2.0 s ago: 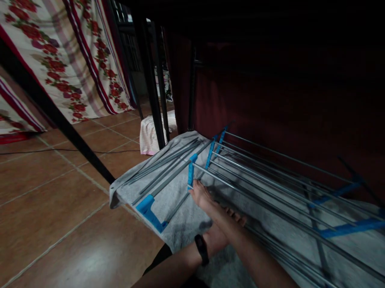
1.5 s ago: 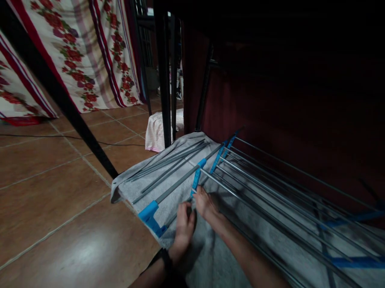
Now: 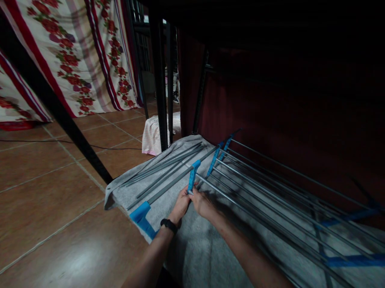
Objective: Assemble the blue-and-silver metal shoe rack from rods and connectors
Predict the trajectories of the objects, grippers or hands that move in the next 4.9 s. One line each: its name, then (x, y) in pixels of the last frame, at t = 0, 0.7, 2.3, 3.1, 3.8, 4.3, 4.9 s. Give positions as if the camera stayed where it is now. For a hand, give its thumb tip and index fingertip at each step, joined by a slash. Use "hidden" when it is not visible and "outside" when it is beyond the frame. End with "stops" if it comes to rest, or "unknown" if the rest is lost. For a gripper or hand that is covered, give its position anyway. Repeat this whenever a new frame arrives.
blue-and-silver shoe rack frame: (256, 212) (255, 211) (256, 213) (257, 215) (258, 216) (259, 216) (262, 220)
silver metal rod: (247, 238) (245, 234) hidden (247, 241) (250, 241) (264, 257) (264, 257)

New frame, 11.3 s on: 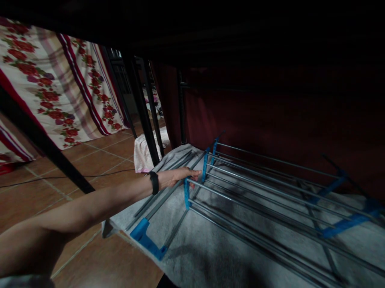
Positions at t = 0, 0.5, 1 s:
left hand: (202, 173)/(197, 180) (194, 162)/(198, 175) (198, 163)/(198, 175)

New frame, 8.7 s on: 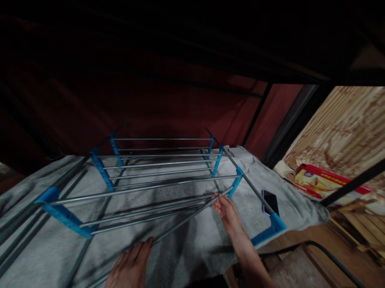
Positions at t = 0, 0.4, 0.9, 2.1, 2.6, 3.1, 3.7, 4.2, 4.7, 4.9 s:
silver metal rod: (165, 234) (163, 215) (163, 204) (159, 203) (163, 209) (159, 210) (157, 206) (154, 208) stops
right hand: (221, 195)/(217, 195) (220, 191)/(218, 192) (222, 193)/(220, 194) (234, 193)/(238, 183) (193, 222)/(184, 213) (98, 230)/(87, 225) (81, 231)/(75, 225) (76, 229)/(74, 229) stops

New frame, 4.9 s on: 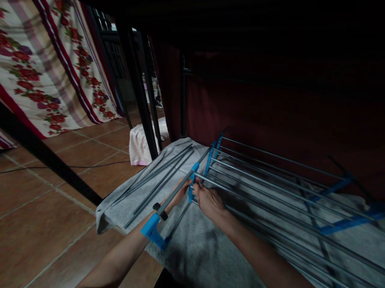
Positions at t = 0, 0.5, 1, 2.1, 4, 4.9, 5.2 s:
left hand: (192, 181)/(199, 182) (195, 181)/(197, 184) (191, 180)/(195, 183) (196, 186)/(197, 181) (191, 186)/(194, 173) (206, 164)/(204, 173) (206, 163)/(203, 173)
right hand: (196, 191)/(194, 191) (195, 191)/(191, 187) (194, 192)/(191, 185) (196, 189)/(192, 183) (201, 202)/(195, 190) (215, 186)/(210, 184) (213, 185)/(211, 184)

